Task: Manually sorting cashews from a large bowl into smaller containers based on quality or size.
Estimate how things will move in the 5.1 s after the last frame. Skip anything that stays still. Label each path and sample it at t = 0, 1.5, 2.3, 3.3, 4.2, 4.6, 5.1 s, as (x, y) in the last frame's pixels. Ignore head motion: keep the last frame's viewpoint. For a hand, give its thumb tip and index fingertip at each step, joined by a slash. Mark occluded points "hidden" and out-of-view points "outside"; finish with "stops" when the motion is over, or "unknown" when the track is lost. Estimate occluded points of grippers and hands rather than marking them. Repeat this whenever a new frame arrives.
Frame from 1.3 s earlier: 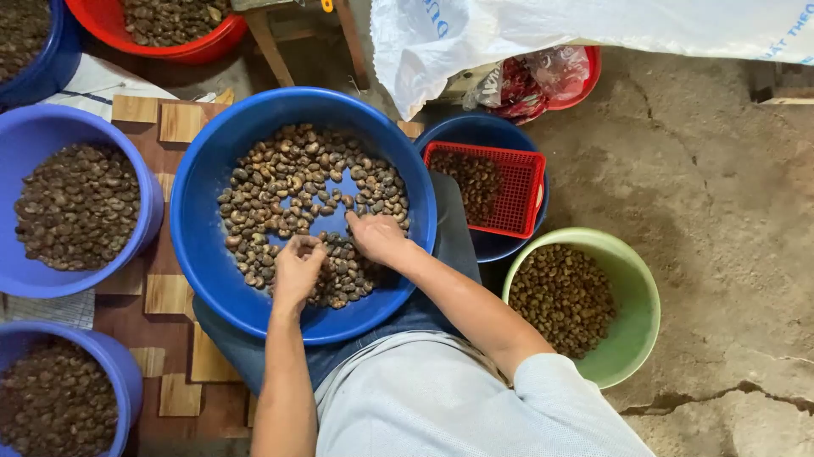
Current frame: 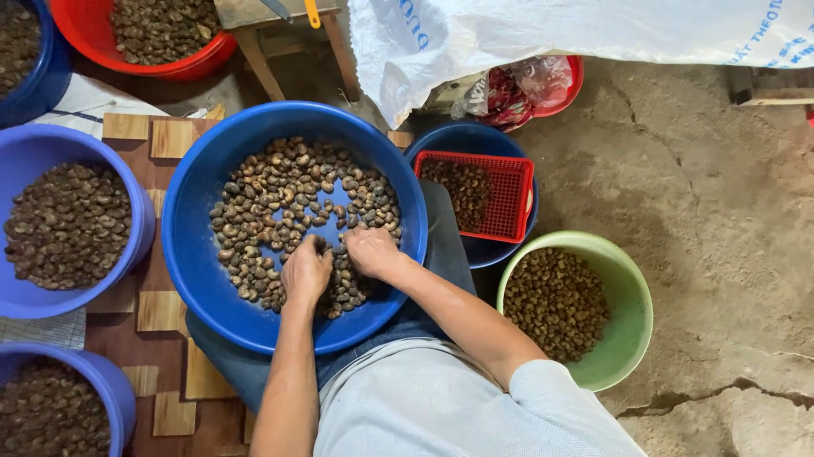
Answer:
left hand: (328, 254)/(321, 251) (296, 245)/(303, 244) (313, 252)/(316, 248) (308, 250)/(312, 250) (319, 260)/(319, 243) (302, 247)/(309, 244) (312, 256)/(311, 254)
right hand: (356, 247)/(357, 243) (343, 245)/(344, 229) (340, 248)/(349, 243) (345, 217)/(350, 217) (339, 216)/(336, 218) (330, 244)/(345, 242) (350, 265)/(348, 248)

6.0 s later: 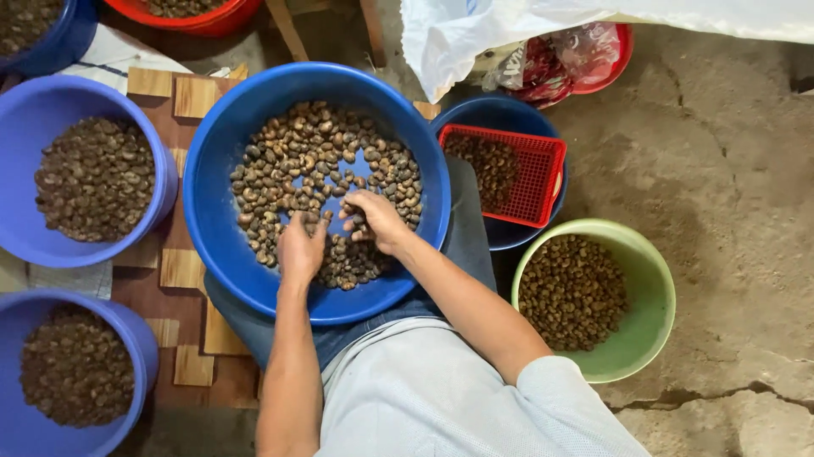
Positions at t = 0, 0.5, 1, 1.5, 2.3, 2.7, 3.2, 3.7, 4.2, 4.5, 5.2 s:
handful of cashews: (355, 221) (350, 221) (399, 187) (496, 171) hidden hidden hidden hidden hidden hidden hidden
left hand: (319, 225)/(311, 223) (362, 213)/(354, 209) (341, 204)/(341, 202) (373, 242)/(369, 228) (356, 217)/(364, 229) (347, 223)/(352, 235) (360, 222)/(355, 221) (357, 222)/(352, 223) (334, 208)/(337, 214) (364, 211)/(361, 207) (352, 196)/(355, 201)
right hand: (347, 194)/(347, 201) (352, 184)/(340, 204) (405, 148)/(387, 166) (513, 153)/(499, 156) (385, 202)/(386, 187) (396, 213)/(389, 204) (390, 180)/(387, 172) (380, 208)/(391, 208) (366, 193)/(373, 196) (391, 154)/(386, 166) (385, 196)/(386, 179)

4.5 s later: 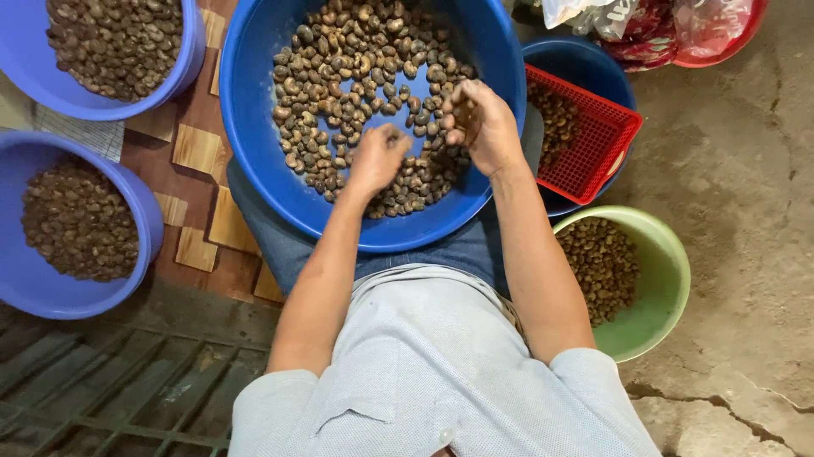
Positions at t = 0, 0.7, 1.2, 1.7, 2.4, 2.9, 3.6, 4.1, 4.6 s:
handful of cashews: (463, 116) hidden hidden hidden (442, 112) (451, 110) hidden hidden (407, 139)
left hand: (408, 141)/(404, 135) (400, 121)/(402, 128) (414, 139)/(417, 128) (415, 140)/(409, 135) (402, 125)/(404, 117) (411, 138)/(402, 130) (367, 125)/(369, 128) (371, 130)/(367, 122) (376, 125)/(365, 132)
right hand: (469, 83)/(458, 96) (433, 129)/(438, 111) (448, 114)/(451, 114) (441, 109)/(444, 102) (438, 84)/(436, 93) (461, 70)/(453, 101) (402, 122)/(408, 114) (384, 120)/(396, 118) (412, 104)/(390, 101)

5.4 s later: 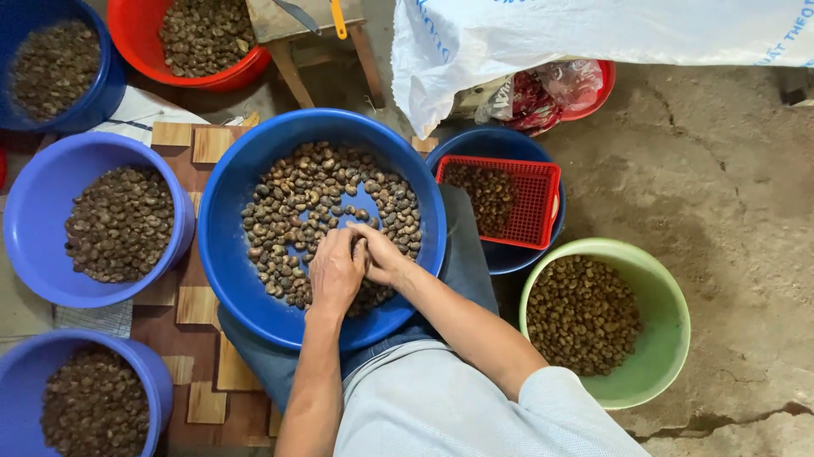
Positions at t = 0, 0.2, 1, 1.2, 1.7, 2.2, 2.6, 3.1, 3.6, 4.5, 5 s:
handful of cashews: (359, 249) (359, 248) (500, 222) (501, 213) hidden hidden hidden hidden hidden hidden hidden
left hand: (363, 243)/(356, 242) (363, 236)/(358, 234) (392, 237)/(371, 211) (407, 265)/(401, 232) (364, 284)/(359, 274) (367, 291)/(365, 276) (369, 289)/(371, 283) (344, 281)/(356, 278) (325, 241)/(335, 236) (344, 258)/(341, 250) (351, 257)/(345, 246)
right hand: (355, 228)/(352, 237) (354, 227)/(353, 237) (511, 207)/(502, 211) (511, 187)/(519, 195) (454, 192)/(466, 175) (396, 245)/(395, 230) (396, 249)/(395, 235) (365, 260)/(364, 254) (356, 252)/(351, 250) (358, 234)/(367, 236) (359, 222)/(362, 229)

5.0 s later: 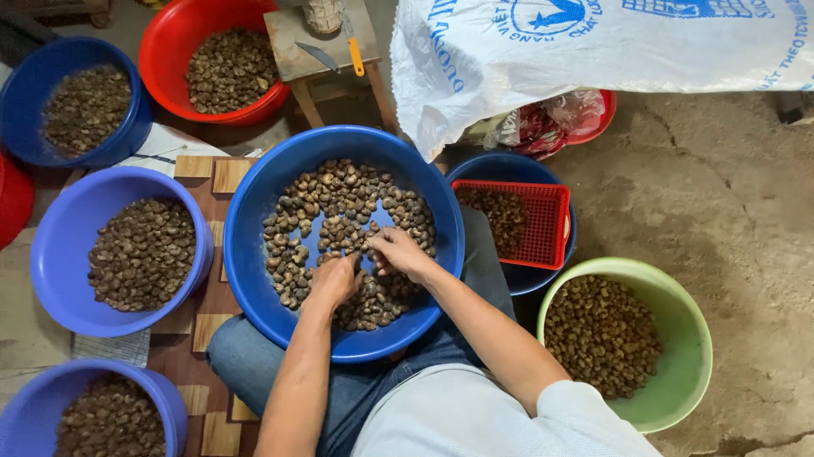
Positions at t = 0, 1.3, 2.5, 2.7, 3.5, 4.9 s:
left hand: (361, 277)/(354, 266) (318, 237)/(333, 231) (347, 263)/(344, 257) (352, 261)/(348, 254) (323, 234)/(337, 232) (340, 263)/(345, 245)
right hand: (369, 241)/(372, 248) (376, 272)/(368, 260) (385, 272)/(393, 268) (384, 278)/(390, 264) (363, 223)/(363, 233) (355, 231)/(368, 237)

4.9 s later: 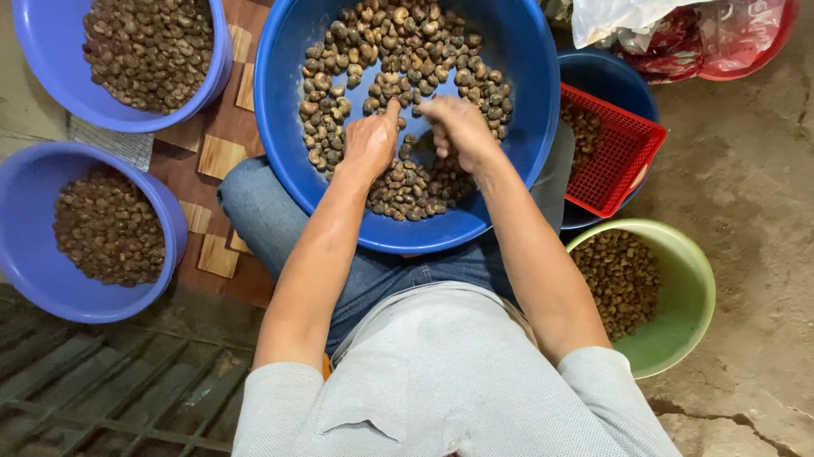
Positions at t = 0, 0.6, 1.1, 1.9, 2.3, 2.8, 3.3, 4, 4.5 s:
handful of cashews: hidden hidden hidden hidden hidden (419, 134) (405, 136) (604, 135) (584, 172)
left hand: (381, 131)/(392, 109) (401, 94)/(395, 91) (380, 98)/(380, 97) (391, 125)/(379, 105) (388, 126)/(384, 106) (393, 108)/(382, 101) (430, 134)/(422, 125) (356, 122)/(342, 88) (347, 145)/(346, 129)
right hand: (423, 101)/(434, 114) (413, 142)/(423, 131) (410, 125)/(421, 132) (418, 99)/(426, 92) (403, 119)/(417, 109) (419, 104)/(412, 112) (409, 88)/(390, 100) (637, 99)/(609, 108) (610, 153)/(596, 158)

